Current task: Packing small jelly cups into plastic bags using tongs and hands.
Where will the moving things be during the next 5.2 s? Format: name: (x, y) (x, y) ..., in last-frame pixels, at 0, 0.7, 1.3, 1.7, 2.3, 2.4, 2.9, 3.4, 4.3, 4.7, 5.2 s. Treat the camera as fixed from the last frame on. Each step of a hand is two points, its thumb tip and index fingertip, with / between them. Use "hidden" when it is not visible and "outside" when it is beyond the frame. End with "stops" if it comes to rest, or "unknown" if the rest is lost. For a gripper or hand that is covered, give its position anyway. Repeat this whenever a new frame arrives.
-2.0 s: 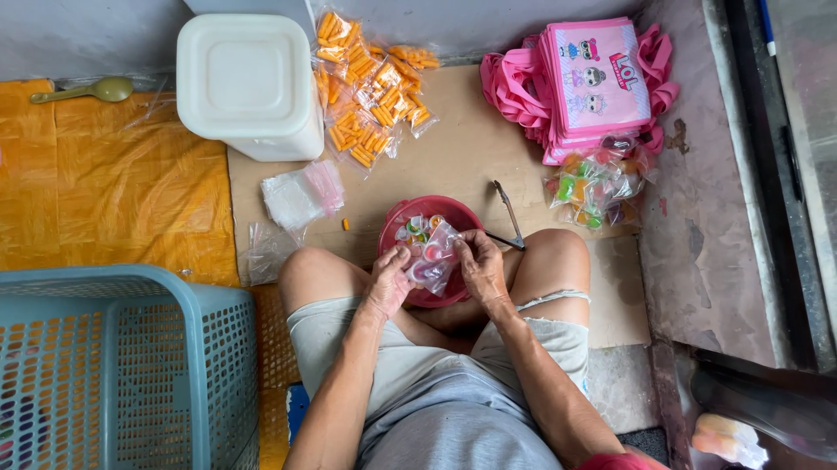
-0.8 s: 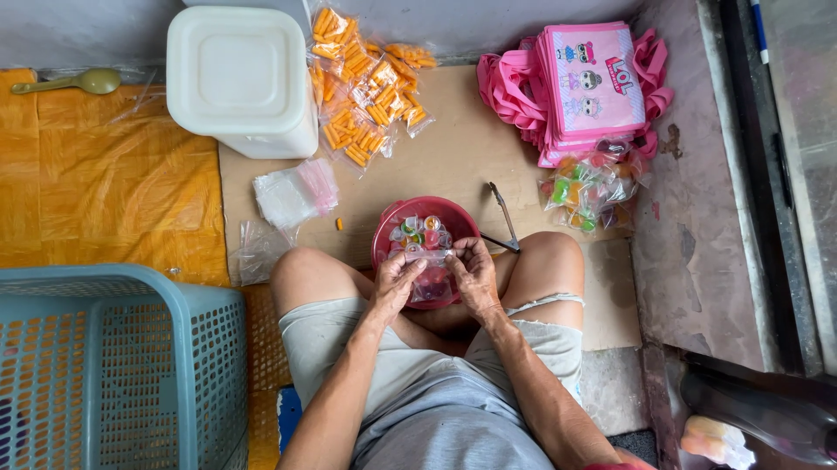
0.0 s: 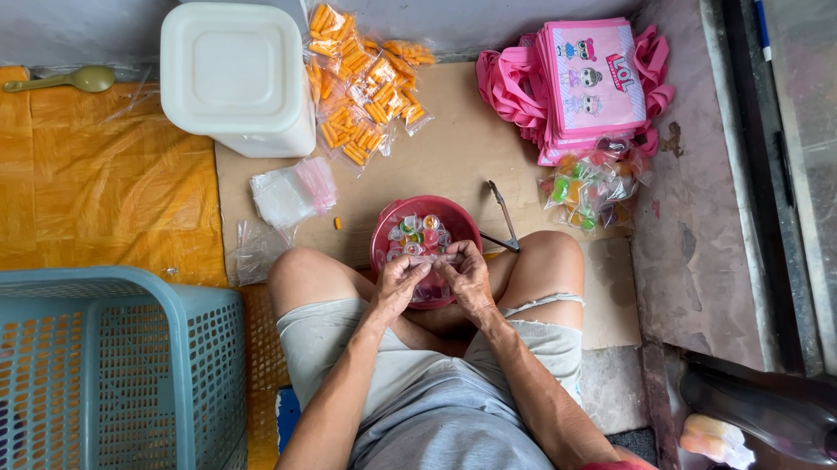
clear zip bag of red jelly cups: (430, 278) (431, 278) (425, 276) (434, 267) (599, 182) (627, 161) stops
clear zip bag for orange and green jellies: hidden hidden hidden hidden hidden hidden hidden hidden (269, 229) (381, 201) (434, 244)
left hand: (431, 265)/(434, 260) (425, 264)/(414, 249) (409, 259)/(401, 251) (436, 272)/(430, 265) (405, 248)/(389, 239) (387, 236)/(369, 228) (334, 201)/(330, 191) (326, 204)/(315, 195) (277, 202)/(259, 213) (375, 230)/(388, 222) (410, 260)/(408, 256)
right hand: (437, 265)/(446, 251) (439, 266)/(449, 255) (449, 260)/(459, 254) (458, 252)/(465, 244) (614, 204)/(602, 207) (639, 215)/(626, 217) (592, 261)/(597, 255) (581, 260)/(592, 255) (578, 258)/(592, 253) (491, 250)/(480, 248) (450, 270)/(447, 261)

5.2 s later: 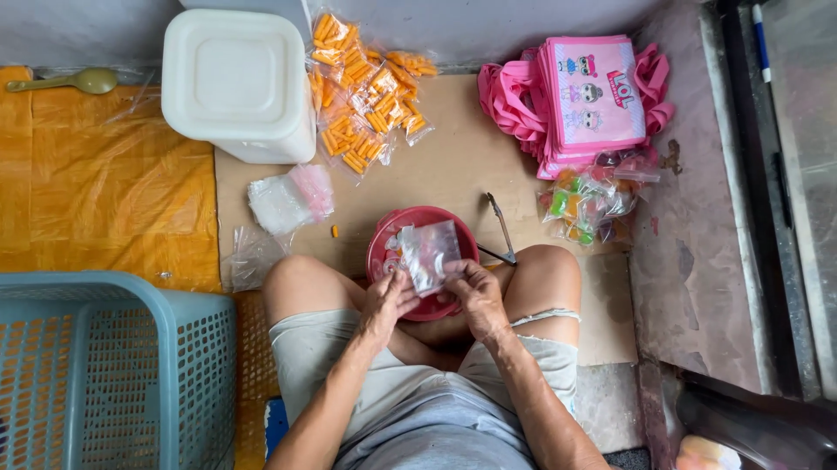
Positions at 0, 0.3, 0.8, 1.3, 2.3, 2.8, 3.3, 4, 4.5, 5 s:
clear zip bag for orange and green jellies: (430, 256) (388, 276) (383, 263) (387, 265) (368, 268) (363, 262) (364, 262) (369, 263) (369, 261) (378, 258)
metal tongs: (500, 236) (501, 232) (513, 228) (454, 309) (494, 267) (507, 238) stops
left hand: (406, 272)/(405, 267) (405, 267)/(401, 258) (403, 267)/(393, 264) (408, 264)/(398, 261) (377, 253)/(377, 250) (353, 249)/(367, 246) (359, 247)/(373, 244) (368, 246)/(377, 246) (386, 251)/(387, 248) (399, 255)/(393, 249)
right hand: (446, 283)/(443, 274) (472, 260)/(480, 243) (512, 266)/(523, 244) (465, 339)/(463, 308) (509, 303)/(517, 266) (505, 259)/(511, 237) (416, 277)/(427, 276) (404, 290)/(413, 275) (395, 278)/(407, 274) (405, 274)/(412, 270)

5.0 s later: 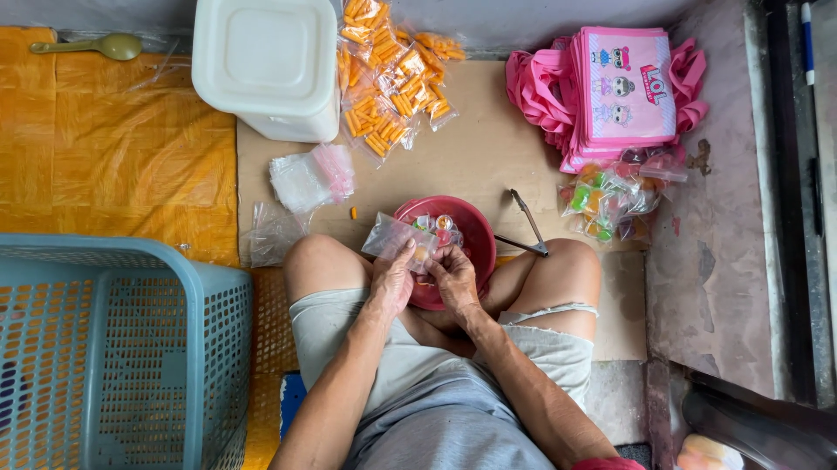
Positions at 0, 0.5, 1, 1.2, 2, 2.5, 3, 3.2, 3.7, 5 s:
clear zip bag for orange and green jellies: (399, 243) (397, 241) (396, 242) (393, 244) (403, 241) (405, 246) (416, 251) (409, 245) (397, 240) (401, 242)
orange jelly cup: (420, 256) (404, 237) (402, 238) (400, 237) (404, 235) (399, 235) (405, 234) (396, 230) (380, 231) (384, 235)
orange jelly cup: hidden hidden hidden (443, 262) (417, 257) (412, 260) (413, 260) (404, 254) (379, 241) (387, 251)
left hand: (420, 241)/(415, 234) (420, 239)/(406, 229) (415, 240)/(403, 230) (414, 239)/(403, 230) (418, 238)/(411, 234) (410, 236)/(409, 228) (413, 236)/(420, 231) (405, 234)/(413, 229) (402, 237)/(395, 232) (417, 241)/(398, 232)
right hand: (425, 260)/(432, 257) (435, 254)/(431, 248) (435, 281)/(435, 270) (437, 263)/(439, 253) (423, 267)/(428, 261) (423, 265)/(421, 262) (424, 266)/(415, 256) (420, 263)/(415, 262) (449, 245)/(438, 237) (452, 239)/(450, 250)

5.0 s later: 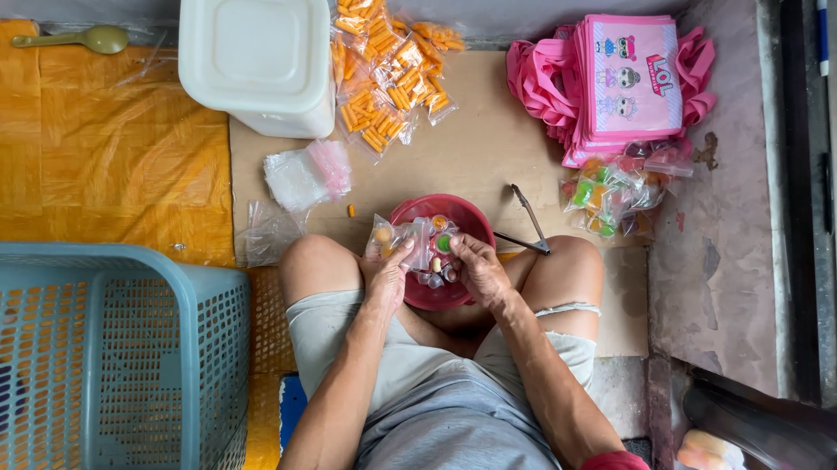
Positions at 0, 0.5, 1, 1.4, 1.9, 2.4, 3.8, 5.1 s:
green jelly cup: (443, 243) (433, 256) (431, 249) (426, 244) (412, 241) (401, 233) (403, 237) (410, 242)
right hand: (451, 239)/(449, 250) (437, 251)/(431, 259) (434, 257)/(438, 250) (430, 258)/(437, 252) (439, 257)/(430, 251) (465, 260)/(466, 256) (430, 288)/(435, 271) (436, 256)/(440, 237)

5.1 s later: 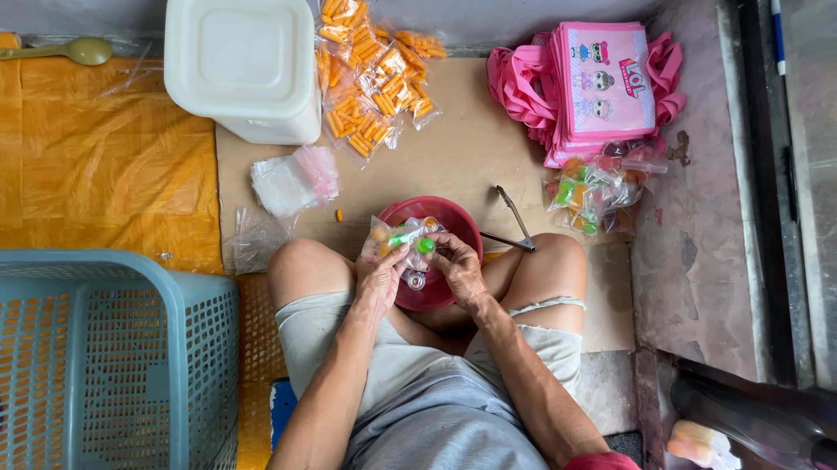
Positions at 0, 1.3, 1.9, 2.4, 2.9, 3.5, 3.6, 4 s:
clear zip bag for orange and green jellies: (399, 242) (397, 243) (408, 240) (411, 243) (424, 251) (426, 276) stops
orange jelly cup: (379, 234) (377, 235) (387, 233) (388, 238) (401, 263) (417, 293) (419, 293) hidden
orange jelly cup: (383, 249) (382, 251) hidden hidden hidden (435, 288) (438, 288) hidden
green jelly cup: (398, 242) (395, 242) (404, 238) (407, 244) (420, 253) (422, 277) stops
green jelly cup: (425, 245) (422, 246) (415, 253) (414, 257) (433, 261) (438, 270) stops
left hand: (411, 241)/(392, 226) (414, 237)/(391, 229) (410, 239)/(398, 230) (409, 242)/(399, 232) (421, 255)/(415, 239) (433, 258)/(430, 255) (427, 253)/(428, 252) (424, 251)/(426, 259)
right hand: (423, 254)/(427, 235) (419, 256)/(422, 240) (431, 254)/(426, 250) (422, 258)/(422, 256) (445, 250)/(445, 244) (448, 256)/(452, 244) stops

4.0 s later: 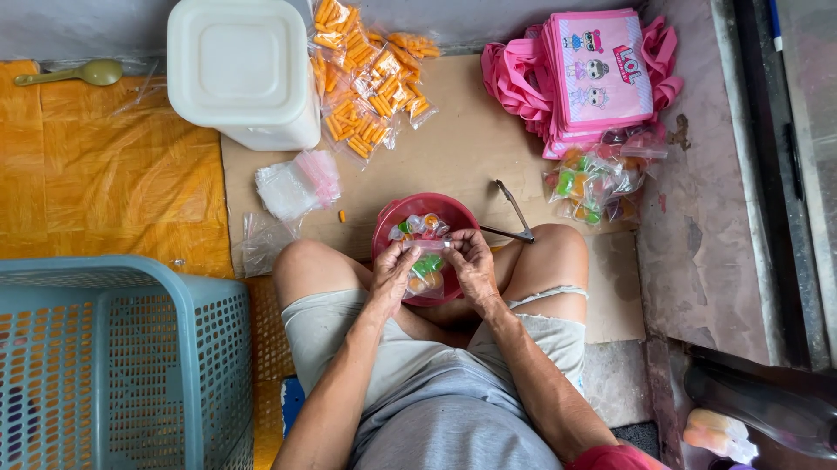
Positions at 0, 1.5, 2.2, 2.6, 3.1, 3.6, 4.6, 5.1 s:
clear zip bag for orange and green jellies: (428, 268) (427, 273) (431, 274) (436, 274) (434, 261) (465, 243) (599, 170) (599, 170)
orange jelly cup: hidden hidden hidden (430, 294) (437, 274) (445, 254) hidden hidden
orange jelly cup: hidden (437, 283) (438, 288) (446, 285) (454, 271) (463, 256) hidden hidden
green jelly cup: (420, 265) (424, 274) (428, 275) (430, 277) (423, 264) (458, 240) hidden hidden
green jelly cup: (433, 262) (435, 270) (441, 273) (444, 267) (435, 264) (472, 241) hidden hidden
left hand: (422, 245)/(423, 252) (435, 257)/(432, 255) (418, 251)/(419, 250) (416, 245)/(419, 250) (447, 271)/(430, 255) (442, 264)/(432, 250) (349, 200)/(339, 185) (303, 190)/(297, 185)
right hand: (445, 248)/(452, 236) (437, 255)/(446, 242) (445, 253)/(461, 245) (456, 247)/(469, 243) (434, 252)/(449, 241) (471, 232)/(484, 227) (575, 253)/(591, 250) (576, 251)/(588, 249)

